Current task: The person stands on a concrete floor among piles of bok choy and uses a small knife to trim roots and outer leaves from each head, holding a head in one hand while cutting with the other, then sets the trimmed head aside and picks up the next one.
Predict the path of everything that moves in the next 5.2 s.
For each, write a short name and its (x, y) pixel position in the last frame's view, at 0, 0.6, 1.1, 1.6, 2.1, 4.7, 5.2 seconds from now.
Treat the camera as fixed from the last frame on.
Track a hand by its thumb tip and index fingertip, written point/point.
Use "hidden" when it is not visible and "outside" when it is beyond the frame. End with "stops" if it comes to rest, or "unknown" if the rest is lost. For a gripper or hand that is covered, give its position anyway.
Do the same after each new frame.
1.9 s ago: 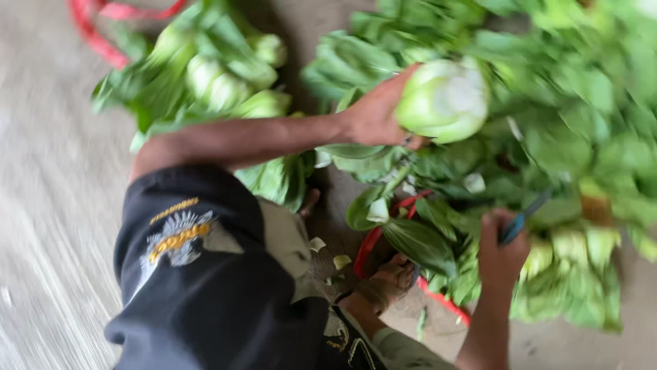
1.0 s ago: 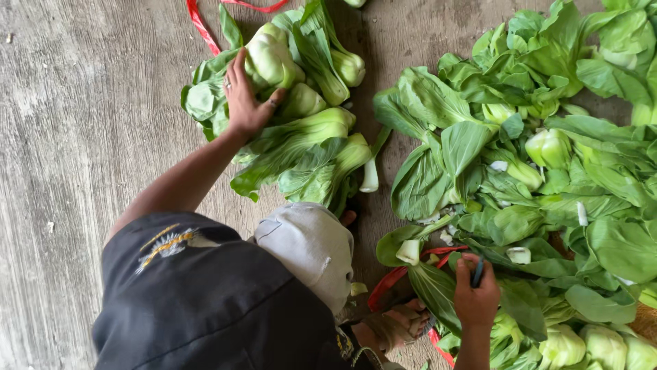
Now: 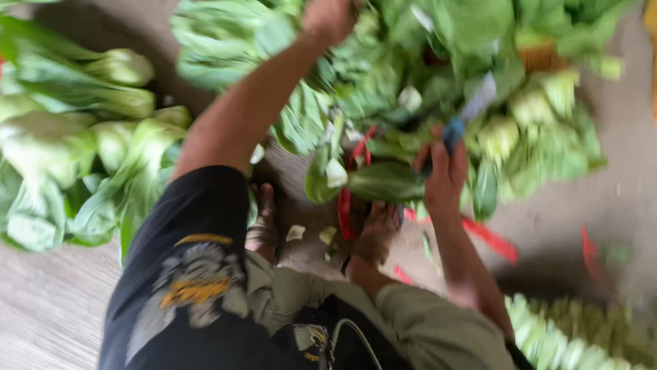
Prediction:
blue-handled knife: (462, 121) (444, 111) (436, 62) (401, 128) (376, 132) (406, 140) (415, 141)
slender bok choy: (357, 13) (361, 6) (355, 11) (338, 59) (352, 107) hidden hidden
left hand: (368, 3)/(360, 2) (357, 28)/outside (387, 48)/outside (355, 94)/(346, 24) (353, 142)/(363, 84) unknown
right hand: (440, 144)/(436, 133) (453, 115)/(423, 118) (434, 93)/(431, 104) (411, 131)/(405, 123) (384, 145)/(418, 136) (416, 156)/(386, 156) (426, 157)/(398, 157)

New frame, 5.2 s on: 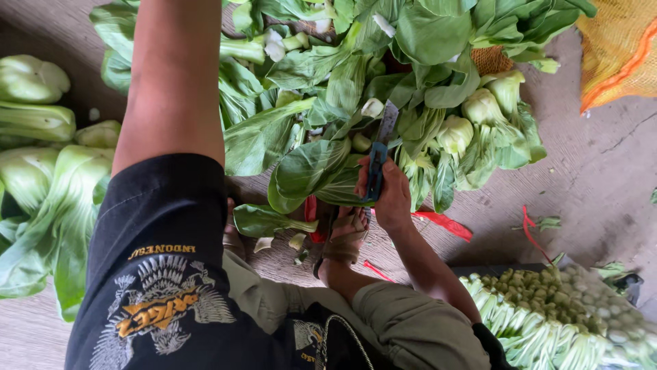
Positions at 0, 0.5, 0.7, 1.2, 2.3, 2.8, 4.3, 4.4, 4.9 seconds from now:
blue-handled knife: (380, 147) (378, 145) (359, 138) (337, 145) (370, 114) (446, 125) (444, 115) (447, 113) (442, 113)
long leafy bok choy: hidden outside (254, 4) (296, 93) (309, 107) (376, 135) outside outside outside
right hand: (392, 163)/(363, 163) (395, 151)/(378, 157) (377, 150)/(385, 142) (345, 161)/(382, 144) (314, 159)/(352, 111) (393, 169)/(390, 111) (411, 140)/(423, 121) (427, 136)/(428, 122) (429, 145)/(428, 131)

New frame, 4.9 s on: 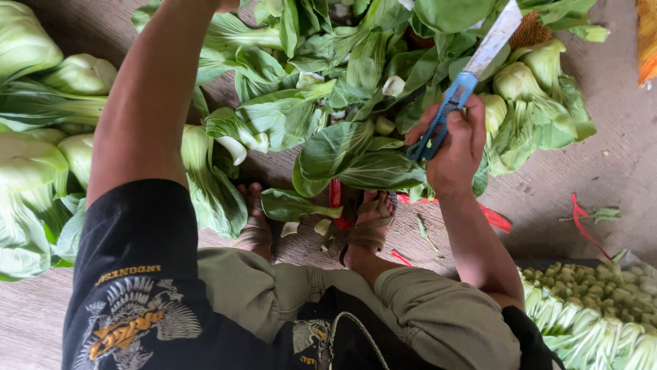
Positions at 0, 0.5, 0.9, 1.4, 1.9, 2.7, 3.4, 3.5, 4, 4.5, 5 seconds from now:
blue-handled knife: (467, 80) (428, 91) (353, 116) (346, 122) (344, 123) (365, 111) (377, 131) (417, 100) (368, 119) (378, 117) (384, 115)
small bok choy: hidden hidden (307, 81) (324, 92) (318, 104) (331, 126) (316, 99) (323, 100) (340, 137) (344, 140) (350, 156)
right hand: (454, 116)/(453, 101) (423, 120)/(429, 106) (371, 133)/(376, 107) (363, 136)/(367, 110) (363, 134)/(366, 111) (334, 150)/(351, 112) (356, 164)/(346, 148) (357, 142)/(363, 113) (341, 157)/(343, 115) (351, 163)/(346, 115) (354, 164)/(351, 133)

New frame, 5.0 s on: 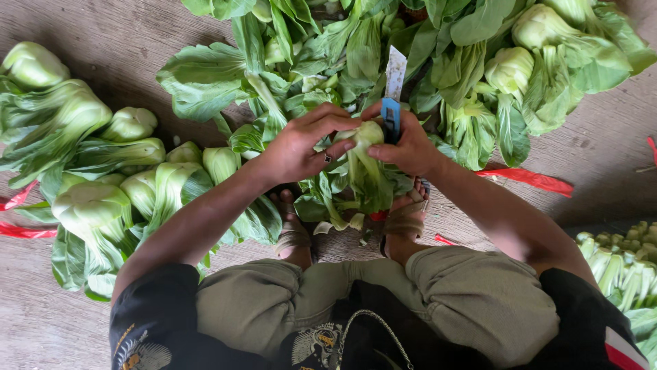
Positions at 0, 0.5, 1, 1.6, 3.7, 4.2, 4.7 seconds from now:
blue-handled knife: (392, 98) (390, 106) (354, 122) (380, 93) (544, 57) (492, 59) (426, 77)
small bok choy: (365, 146) (355, 140) (325, 105) (327, 138) hidden hidden hidden
broad-leaved bok choy: hidden hidden hidden hidden hidden (247, 54) (246, 108)
left hand: (345, 141)/(352, 124) (337, 150)/(328, 88) (333, 126)/(314, 93) (341, 147)/(322, 115) unknown
right hand: (372, 153)/(364, 124) (364, 156)/(356, 116) (370, 136)/(381, 114) (390, 103)/(400, 105) (496, 75)/(495, 74) (461, 74)/(462, 75) (420, 107)/(428, 87)

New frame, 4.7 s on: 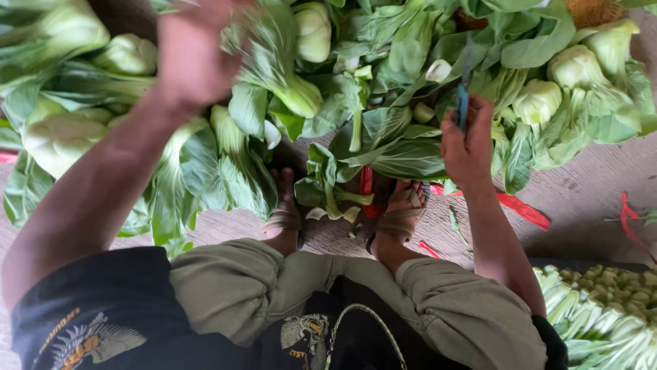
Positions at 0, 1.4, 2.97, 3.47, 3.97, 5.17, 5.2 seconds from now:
blue-handled knife: (464, 90) (417, 139) (507, 83) (484, 77) (463, 78) (488, 54) (485, 44)
broad-leaved bok choy: (279, 74) (395, 113) (403, 111) hidden hidden (86, 69) (86, 69)
left hand: (268, 68)/(282, 49) (373, 158)/(395, 96) (406, 144)/(418, 68) unknown
right hand: (449, 119)/(462, 101) (430, 158)/(464, 138) (433, 130)/(456, 77) (442, 109)/(441, 97) (439, 116)/(435, 102) (486, 82)/(480, 59) (486, 79)/(482, 53)

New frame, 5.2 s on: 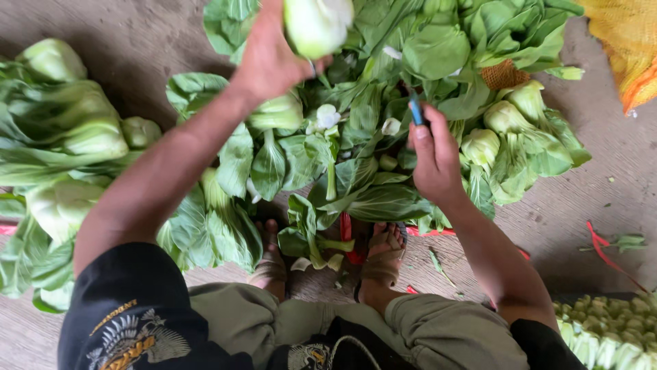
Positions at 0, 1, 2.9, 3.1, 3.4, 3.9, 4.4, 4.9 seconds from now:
blue-handled knife: (414, 105) (397, 88) (421, 106) (412, 106) (408, 123) (391, 137) (344, 162) (326, 150)
thick pale bok choy: (316, 25) (341, 105) hidden hidden (76, 142) stops
wide-based bok choy: (277, 111) (277, 111) (277, 111) (277, 111) (277, 111) (276, 108) (286, 120) (309, 156)
left hand: (315, 65)/(307, 7) (340, 153)/(348, 79) unknown
right hand: (420, 130)/(414, 111) (419, 97)/(422, 81) (405, 134)/(398, 131) (397, 134)/(392, 132) (392, 149)/(389, 149) (384, 148)/(390, 135) (359, 169)/(364, 158) (343, 163)/(360, 151)

